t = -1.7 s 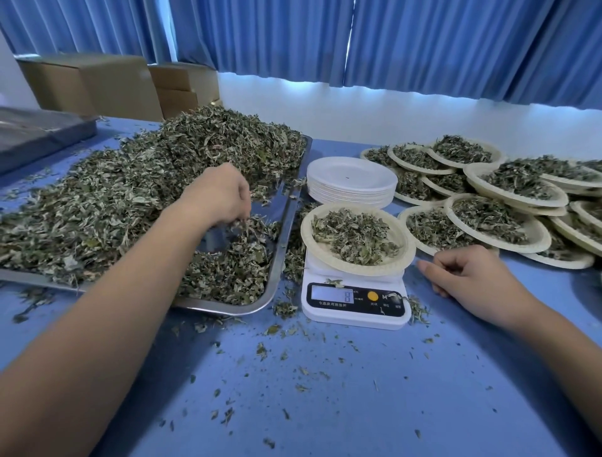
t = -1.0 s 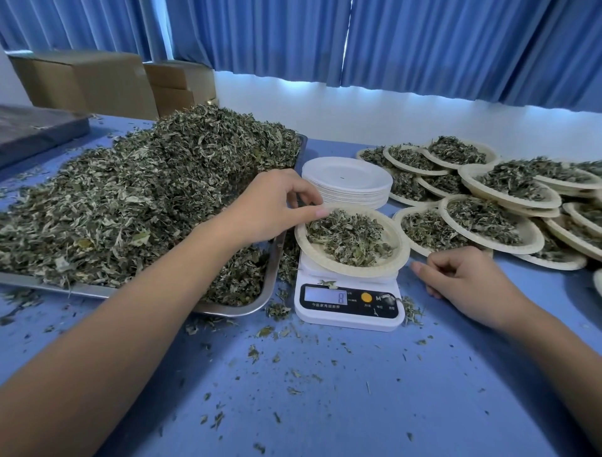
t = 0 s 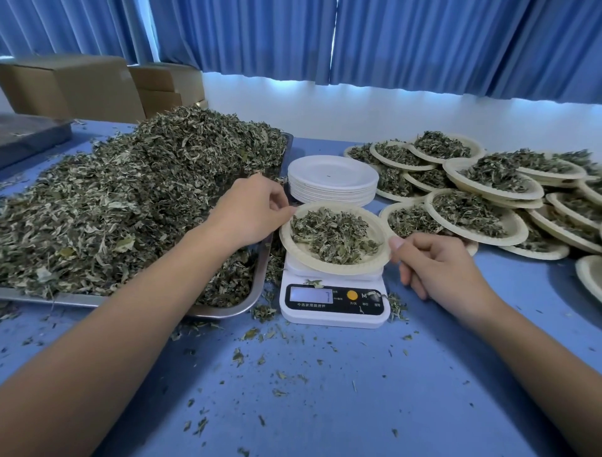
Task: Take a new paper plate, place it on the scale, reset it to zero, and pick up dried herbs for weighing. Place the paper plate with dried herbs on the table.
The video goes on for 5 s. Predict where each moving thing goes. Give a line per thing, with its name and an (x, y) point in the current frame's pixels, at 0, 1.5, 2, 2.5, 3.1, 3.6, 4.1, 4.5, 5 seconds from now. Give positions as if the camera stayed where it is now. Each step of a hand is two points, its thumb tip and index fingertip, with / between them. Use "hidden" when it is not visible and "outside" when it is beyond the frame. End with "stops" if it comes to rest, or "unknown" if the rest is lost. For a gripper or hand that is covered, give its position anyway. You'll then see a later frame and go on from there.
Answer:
beige paper plate with dried herbs: (337, 238) (501, 140) (496, 155) stops
left hand: (296, 207)/(287, 212) (458, 132)/(459, 137) (453, 145)/(452, 144) (351, 163)/(351, 169) (319, 185)/(321, 184) (321, 184)/(321, 188) (324, 177)/(322, 181) (330, 171)/(328, 176) (326, 177)/(326, 184)
right hand: (392, 236)/(400, 268) (548, 141)/(548, 145) (546, 146)/(554, 145) (369, 170)/(361, 174) (339, 189)/(333, 190) (339, 188)/(332, 191) (356, 180)/(360, 185) (368, 172)/(366, 179) (338, 178)/(340, 186)

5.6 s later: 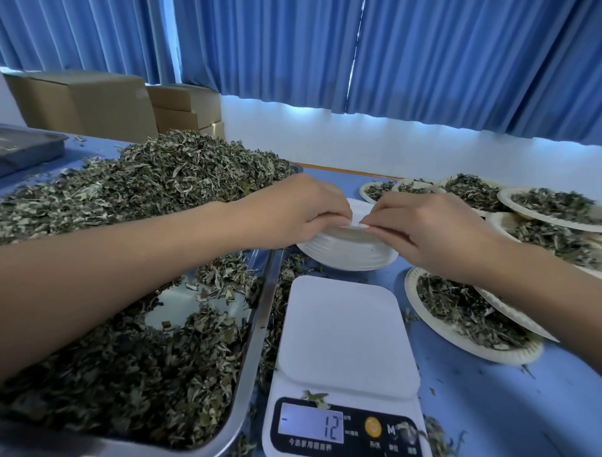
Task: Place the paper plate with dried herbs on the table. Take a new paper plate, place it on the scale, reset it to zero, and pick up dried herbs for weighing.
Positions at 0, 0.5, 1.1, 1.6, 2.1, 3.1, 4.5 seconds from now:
white paper plate: (355, 213) (353, 222) (353, 221) (350, 221) (349, 214) (360, 331) (357, 338)
left hand: (344, 218)/(344, 223) (344, 240)/(349, 241) (343, 238)/(349, 243) (341, 238)/(348, 243) (340, 227)/(349, 231) (332, 380)/(337, 369) (250, 297)/(229, 327)
right hand: (368, 226)/(361, 228) (367, 247)/(357, 244) (367, 242)/(362, 248) (363, 242)/(365, 250) (384, 226)/(363, 226) (467, 302)/(465, 328) (395, 418)/(462, 453)

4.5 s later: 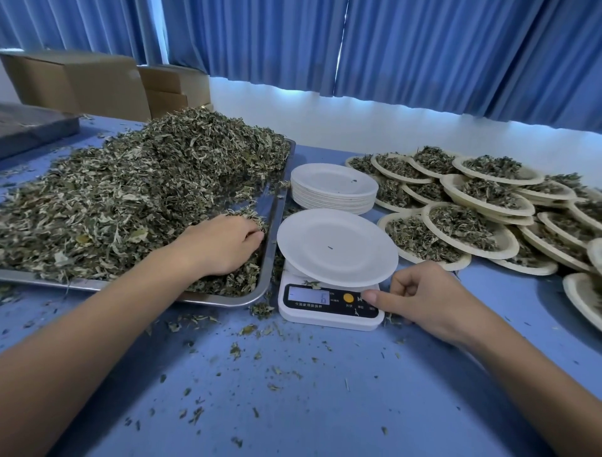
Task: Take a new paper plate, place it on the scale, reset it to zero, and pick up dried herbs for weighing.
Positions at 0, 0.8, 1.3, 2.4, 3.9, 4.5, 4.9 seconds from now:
handful of dried herbs: hidden hidden (238, 279) (322, 228) stops
left hand: (262, 229)/(247, 250) (284, 233)/(250, 266) (274, 228)/(247, 261) (257, 176)/(261, 165) (248, 188)/(244, 181) (260, 212)/(264, 209) (263, 197)/(273, 197)
right hand: (363, 293)/(404, 312) (415, 277)/(433, 295) (413, 276)/(432, 295) (409, 268)/(432, 285) (400, 275)/(425, 284) (401, 263)/(428, 283) (410, 242)/(410, 272)

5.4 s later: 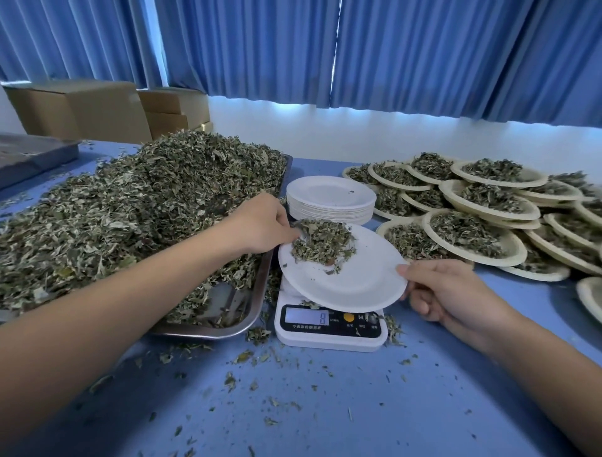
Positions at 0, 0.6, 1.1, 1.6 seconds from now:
white paper plate: (343, 265) (494, 244) outside outside
handful of dried herbs: (324, 243) (469, 220) (589, 211) (587, 214)
left hand: (302, 230)/(281, 240) (432, 214)/(426, 211) (552, 218)/(547, 218) (564, 222)/(559, 220)
right hand: (395, 267)/(404, 288) (559, 261)/(554, 268) outside outside

